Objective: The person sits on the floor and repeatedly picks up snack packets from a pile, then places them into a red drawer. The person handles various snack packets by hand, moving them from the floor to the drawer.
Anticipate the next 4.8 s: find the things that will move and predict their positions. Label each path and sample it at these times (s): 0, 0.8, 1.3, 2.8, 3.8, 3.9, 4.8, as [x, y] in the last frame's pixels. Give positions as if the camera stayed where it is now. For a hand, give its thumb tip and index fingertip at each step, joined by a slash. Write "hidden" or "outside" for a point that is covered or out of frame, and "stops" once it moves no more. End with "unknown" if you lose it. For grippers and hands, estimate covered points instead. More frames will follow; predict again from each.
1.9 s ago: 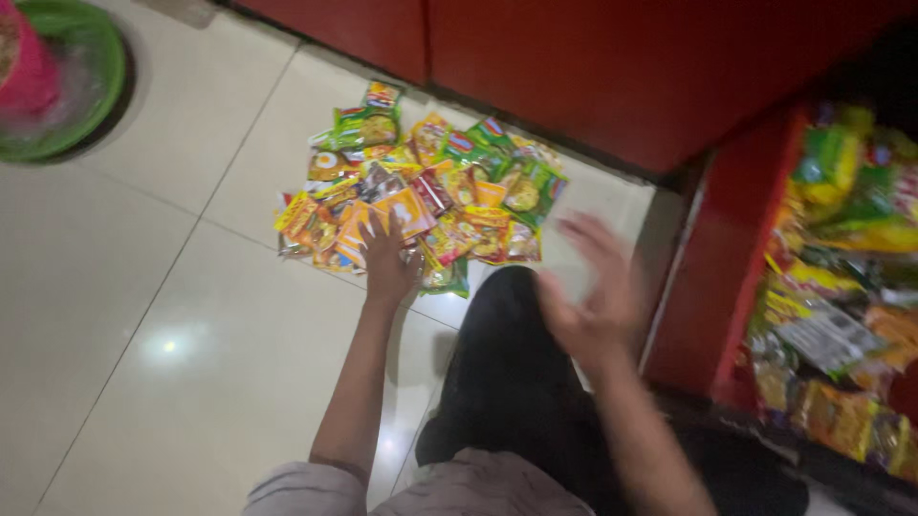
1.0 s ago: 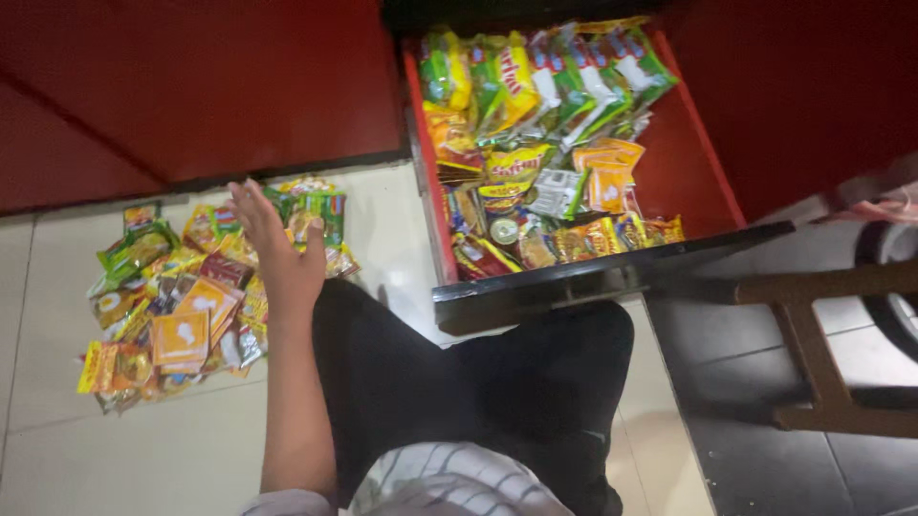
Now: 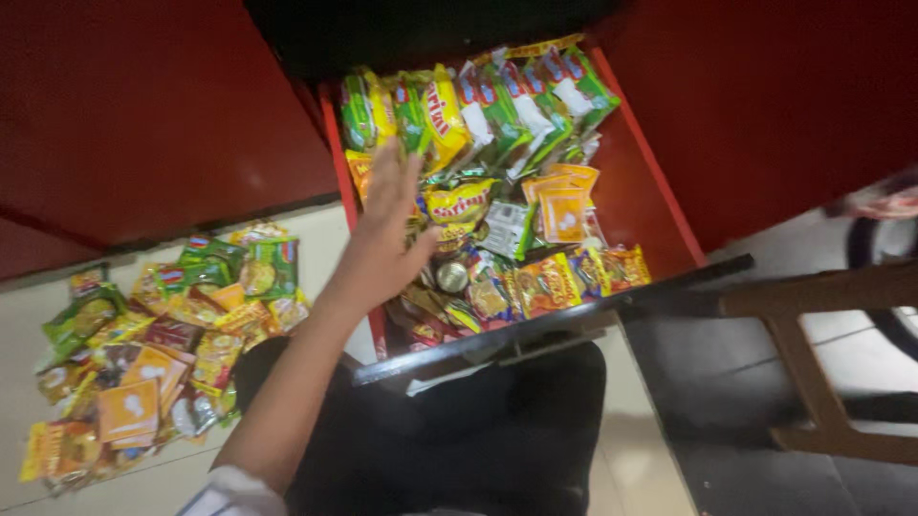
left hand: [435, 233]/[414, 153] [538, 227]/[550, 204] [543, 216]/[535, 205] [555, 208]/[548, 199] [552, 217]/[540, 206] [550, 218]/[539, 206] [548, 216]/[541, 194]
right hand: [625, 296]/[679, 229] [569, 202]/[569, 158] [555, 244]/[557, 210] [573, 225]/[572, 212] [571, 210]/[568, 208] [571, 208]/[569, 207] [567, 214]/[569, 205]

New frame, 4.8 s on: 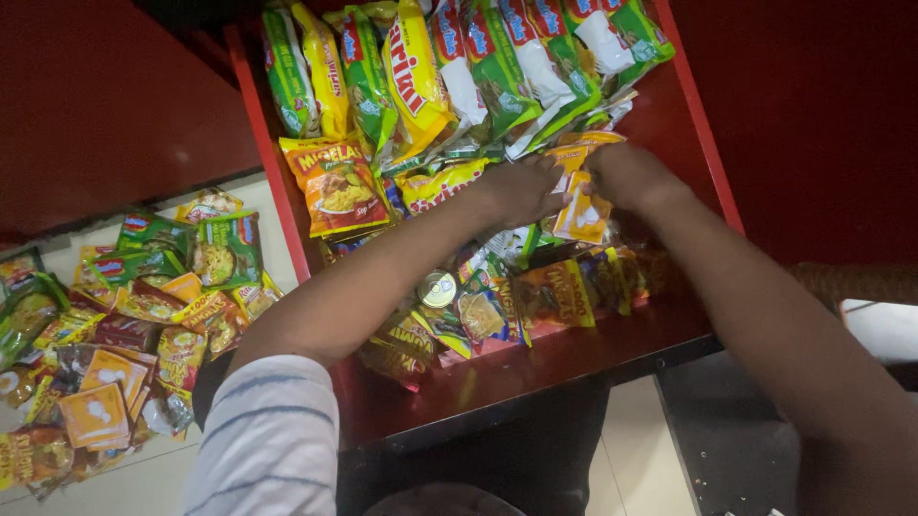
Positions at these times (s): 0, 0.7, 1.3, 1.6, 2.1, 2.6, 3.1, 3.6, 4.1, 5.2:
orange sachet with white picture: [582, 211] [543, 184] [99, 387] [111, 412] [113, 405] [94, 413] stops
orange sachet with white picture: hidden hidden [581, 155] [581, 155] [581, 155] [581, 155] [581, 155] [581, 155] [586, 177] [562, 168]
left hand: [567, 200]/[558, 169] [555, 204]/[554, 151] [70, 408]/[101, 406] [102, 425]/[90, 411] [172, 401]/[120, 389] [165, 407]/[88, 393] [209, 325]/[101, 281] [440, 217]/[424, 130] [559, 195]/[565, 164] [568, 182]/[564, 159]
right hand: [588, 193]/[590, 180] [560, 185]/[562, 165] [57, 499]/outside [163, 426]/[138, 364] [222, 397]/[198, 354] [178, 425]/[139, 370] [225, 422]/[187, 313] [560, 200]/[579, 117] [601, 173]/[599, 141] [574, 181]/[574, 162]

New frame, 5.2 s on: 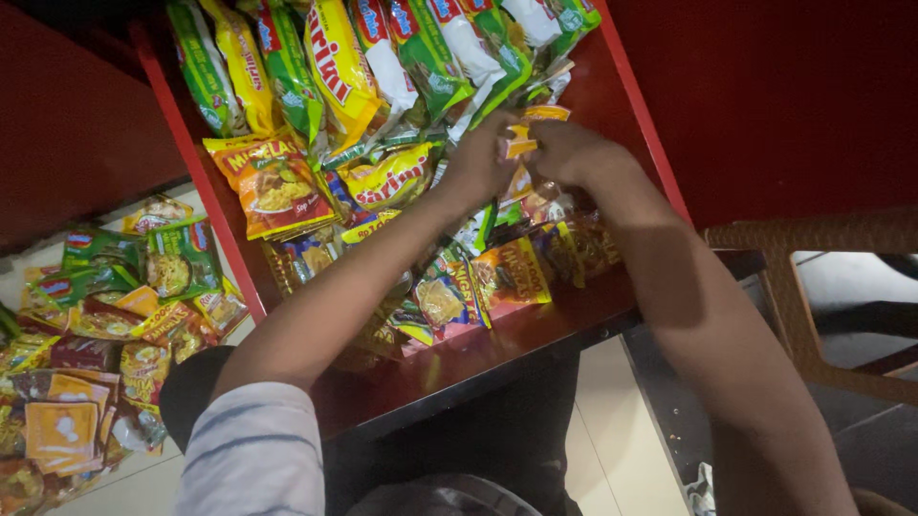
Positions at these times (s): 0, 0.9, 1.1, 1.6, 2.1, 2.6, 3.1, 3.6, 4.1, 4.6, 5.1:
orange sachet with white picture: [519, 148] [515, 135] [517, 136] [512, 136] [351, 141] outside [19, 442] [66, 425] [87, 410] [89, 399] [74, 399]
left hand: [520, 160]/[516, 137] [508, 132]/[508, 131] [506, 135]/[508, 133] [495, 125]/[502, 118] [299, 166]/[316, 160] outside outside [90, 421]/[38, 419] [133, 408]/[92, 391] [152, 402]/[92, 383] [126, 386]/[8, 354]
right hand: [526, 159]/[527, 140] [530, 105]/[532, 123] [529, 103]/[536, 116] [518, 96]/[528, 110] [364, 173]/[381, 85] outside [33, 448]/outside [147, 401]/[125, 356] [156, 403]/[129, 357] [147, 404]/[120, 351] [129, 370]/[73, 314]

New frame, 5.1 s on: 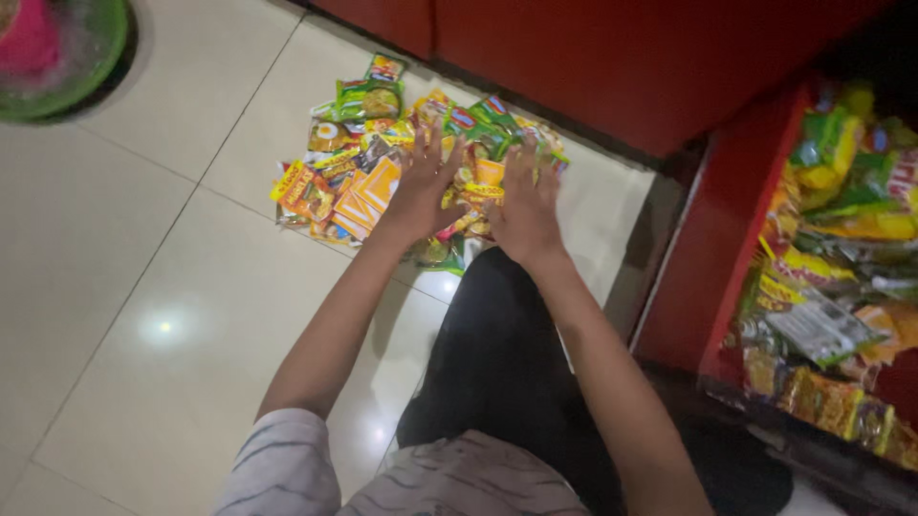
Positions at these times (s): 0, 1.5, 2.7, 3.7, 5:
orange sachet with white picture: [892, 330] [868, 324] [832, 339] [832, 350] [836, 333]
left hand: [466, 213]/[462, 138] [889, 324]/[907, 311] [881, 333]/[881, 329] [885, 330]/[899, 324] [867, 325]/[881, 320]
right hand: [488, 207]/[514, 148] [873, 331]/[880, 316] [890, 347]/[900, 333] [884, 365]/[895, 347] [856, 347]/[845, 336]

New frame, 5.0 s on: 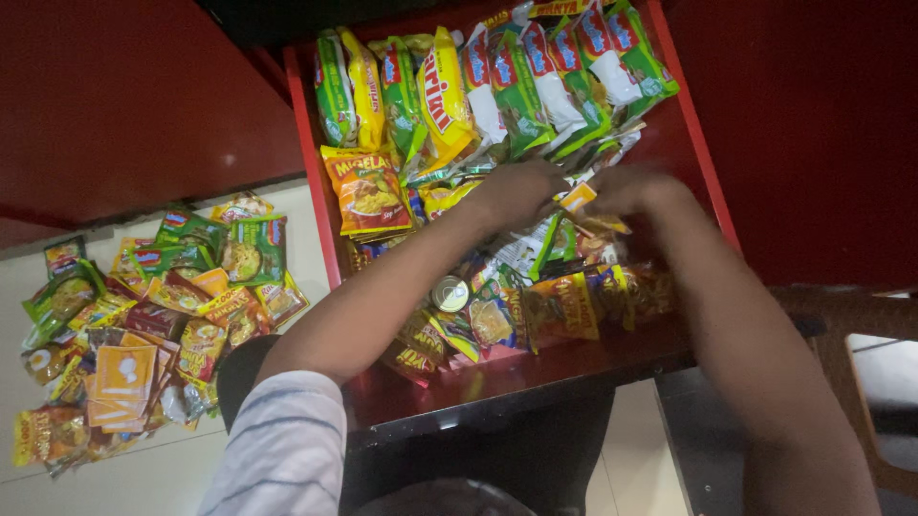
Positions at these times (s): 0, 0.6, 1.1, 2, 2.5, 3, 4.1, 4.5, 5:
orange sachet with white picture: [585, 204] [583, 209] [456, 254] [181, 351] [173, 358] [189, 342] [182, 344] [173, 341] [173, 341]
left hand: [553, 208]/[563, 195] [538, 220]/[550, 204] [412, 265]/[422, 212] [157, 451]/[122, 425] [171, 407]/[119, 388] [179, 382]/[151, 360] [174, 376]/[149, 360] [172, 377]/[148, 363] [143, 357]/[103, 324]
right hand: [587, 216]/[582, 208] [597, 205]/[606, 188] [572, 193]/[572, 186] [175, 380]/[177, 369] [169, 355]/[155, 330] [196, 376]/[180, 329] [178, 387]/[158, 341] [155, 390]/[140, 339] [102, 432]/[46, 369]

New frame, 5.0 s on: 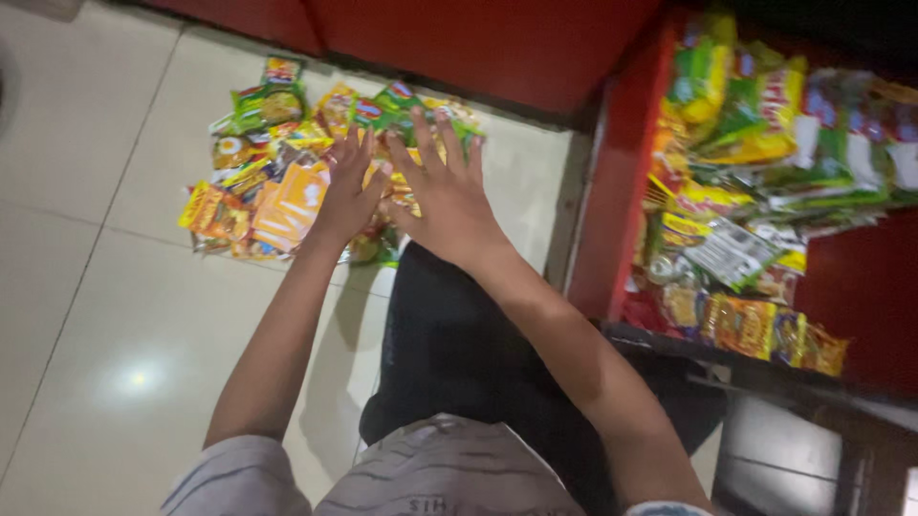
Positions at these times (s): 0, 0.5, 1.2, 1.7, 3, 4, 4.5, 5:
small red sardine can: [661, 268] [661, 268] [661, 268] [674, 260] [693, 173] [267, 209] [321, 187] [325, 182]
left hand: [388, 175]/[370, 132] [600, 179]/[624, 112] [668, 259]/[675, 261] [643, 266]/[672, 247] [704, 154]/[697, 125] [293, 207]/[263, 187] [344, 193]/[310, 160] [346, 194]/[319, 159]
right hand: [386, 212]/[391, 137] [628, 235]/[672, 154] [735, 267]/[762, 213] [734, 262]/[769, 209] [741, 213]/[802, 147] [374, 236]/[379, 175] [381, 239]/[391, 187] [384, 238]/[393, 186]

